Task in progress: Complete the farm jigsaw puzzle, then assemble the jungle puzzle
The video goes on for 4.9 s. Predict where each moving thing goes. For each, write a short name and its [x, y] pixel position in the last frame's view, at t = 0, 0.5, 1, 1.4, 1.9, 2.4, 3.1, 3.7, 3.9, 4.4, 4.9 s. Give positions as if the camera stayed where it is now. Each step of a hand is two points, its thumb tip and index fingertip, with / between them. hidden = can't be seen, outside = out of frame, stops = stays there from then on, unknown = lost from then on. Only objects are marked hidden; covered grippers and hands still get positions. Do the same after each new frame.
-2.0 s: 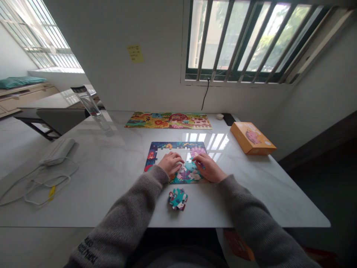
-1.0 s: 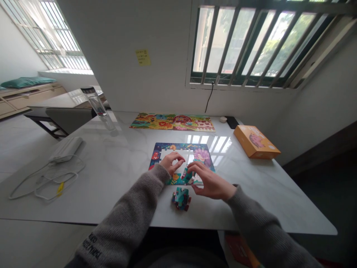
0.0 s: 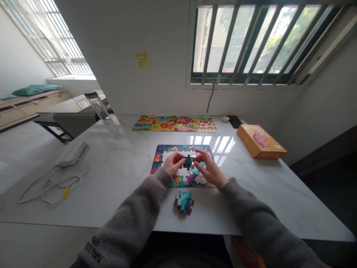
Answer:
turquoise jigsaw piece: [189, 162] [192, 163] [191, 164] [181, 169] [185, 171] stops
teal green jigsaw piece: [184, 199] [184, 199] [184, 199] [184, 199] [184, 199] [184, 199] [184, 199] [184, 199] [184, 199] [183, 199] [189, 167]
left hand: [188, 160]/[183, 160] [188, 171]/[191, 162] [186, 170]/[188, 165] [179, 174]/[178, 170] [181, 175]/[182, 171] [180, 175]/[184, 171] [182, 176]/[184, 171] [183, 175]/[185, 172] [181, 172]/[183, 170] [181, 171]/[183, 168] [183, 172]/[184, 159]
right hand: [194, 163]/[193, 151] [195, 160]/[194, 152] [196, 160]/[193, 154] [200, 162]/[195, 159] [197, 167]/[191, 166] [194, 173]/[187, 172] [192, 175]/[187, 171] [193, 177]/[189, 175] [191, 180]/[188, 178] [190, 207]/[186, 199] [194, 172]/[188, 165]

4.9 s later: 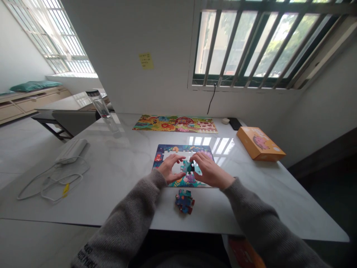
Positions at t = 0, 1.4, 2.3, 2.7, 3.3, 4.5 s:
teal green jigsaw piece: [190, 167] [183, 169] [186, 168] [185, 167] [186, 167] [179, 160]
left hand: [185, 172]/[186, 159] [179, 174]/[179, 162] [181, 171]/[183, 162] [185, 175]/[184, 162] [180, 170]/[183, 161] [176, 166]/[176, 155]
right hand: [196, 172]/[190, 165] [190, 169]/[188, 169] [189, 167]/[194, 172] [187, 168]/[193, 172] [187, 169]/[192, 173] [204, 158]/[200, 156]

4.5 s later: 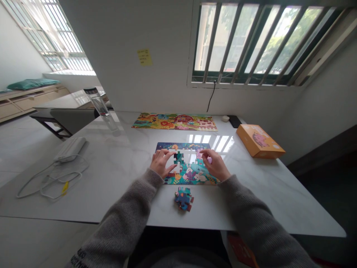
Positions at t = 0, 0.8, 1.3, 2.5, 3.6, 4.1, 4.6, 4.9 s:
teal green jigsaw piece: [178, 158] [185, 164] [186, 163] [194, 160] stops
blue and teal jigsaw piece: [184, 197] [184, 197] [184, 197] [184, 197] [184, 197] [182, 197] [185, 193] [187, 167]
left hand: [175, 164]/[175, 153] [183, 171]/[181, 158] [183, 169]/[184, 157] [192, 164]/[193, 161] [183, 159]/[186, 158] [183, 159]/[186, 158] [179, 161]/[182, 160] [180, 168]/[185, 157]
right hand: [203, 156]/[199, 154] [188, 170]/[185, 157] [190, 168]/[189, 154] [203, 163]/[200, 160] [188, 196]/[187, 191] [186, 211]/[184, 199] [191, 199]/[183, 190] [193, 171]/[186, 163]

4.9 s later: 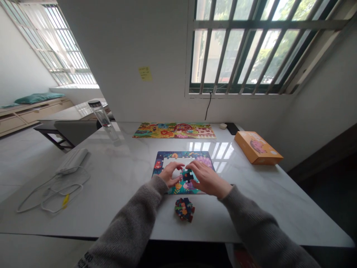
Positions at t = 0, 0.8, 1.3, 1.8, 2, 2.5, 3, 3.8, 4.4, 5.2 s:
blue and teal jigsaw piece: [187, 176] [188, 172] [190, 171] [188, 170] [188, 173] [189, 167] [188, 167] [187, 166] [192, 161] [193, 161]
left hand: [181, 177]/[185, 166] [186, 178]/[186, 166] [184, 176]/[187, 165] [185, 177]/[187, 166] [184, 179]/[189, 167] [186, 177]/[186, 165] [185, 175]/[185, 164] [183, 173]/[183, 163] [191, 163]/[190, 155] [190, 164]/[192, 156]
right hand: [193, 180]/[185, 172] [194, 170]/[191, 162] [191, 168]/[194, 172] [190, 169]/[192, 171] [190, 169]/[193, 173] [190, 171]/[194, 174] [203, 163]/[200, 159] [203, 167]/[199, 163] [201, 171]/[198, 168] [199, 170]/[194, 162]

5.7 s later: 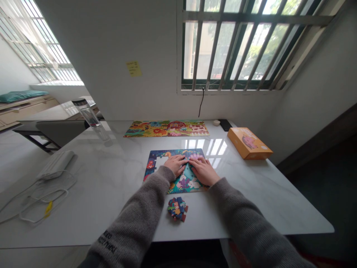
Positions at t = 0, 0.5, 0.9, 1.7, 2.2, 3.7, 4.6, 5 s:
dark multicolored jigsaw piece: [177, 207] [177, 207] [177, 205] [177, 181] [179, 171] [184, 168] [180, 168] [178, 168]
left hand: [185, 167]/[189, 162] [180, 172]/[182, 171] [171, 211]/[174, 202] [173, 186]/[177, 181] [178, 174]/[182, 169] [181, 174]/[182, 166] [179, 174]/[180, 167] [178, 173]/[178, 166]
right hand: [193, 168]/[187, 161] [192, 168]/[188, 162] [192, 168]/[188, 163] [192, 169]/[188, 162] [191, 168]/[186, 162] [186, 165]/[190, 166] [185, 173]/[182, 168] [185, 173]/[182, 166]

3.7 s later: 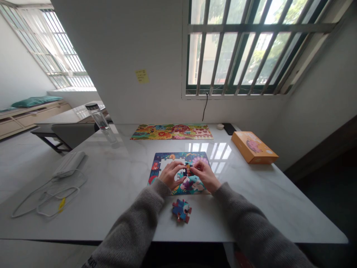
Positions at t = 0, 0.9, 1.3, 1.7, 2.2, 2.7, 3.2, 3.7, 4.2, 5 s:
dark multicolored jigsaw piece: [187, 170] [184, 171] [182, 171] [177, 163] [180, 162] stops
blue and red jigsaw piece: [181, 209] [181, 209] [181, 209] [181, 209] [181, 209] [181, 209] [181, 209] [181, 209] [183, 210] [178, 182]
left hand: [185, 176]/[186, 168] [183, 176]/[184, 169] [182, 175]/[182, 168] [179, 167]/[178, 164] [183, 165]/[183, 161] [181, 165]/[183, 160] [181, 164]/[183, 160] [186, 185]/[187, 184] [180, 222]/[191, 204] [177, 191]/[183, 175]
right hand: [190, 167]/[194, 169] [188, 175]/[186, 171] [189, 176]/[186, 169] [194, 175]/[190, 170] [193, 175]/[190, 170] [191, 170]/[188, 164] [190, 166]/[186, 163] [192, 169]/[186, 165] stops

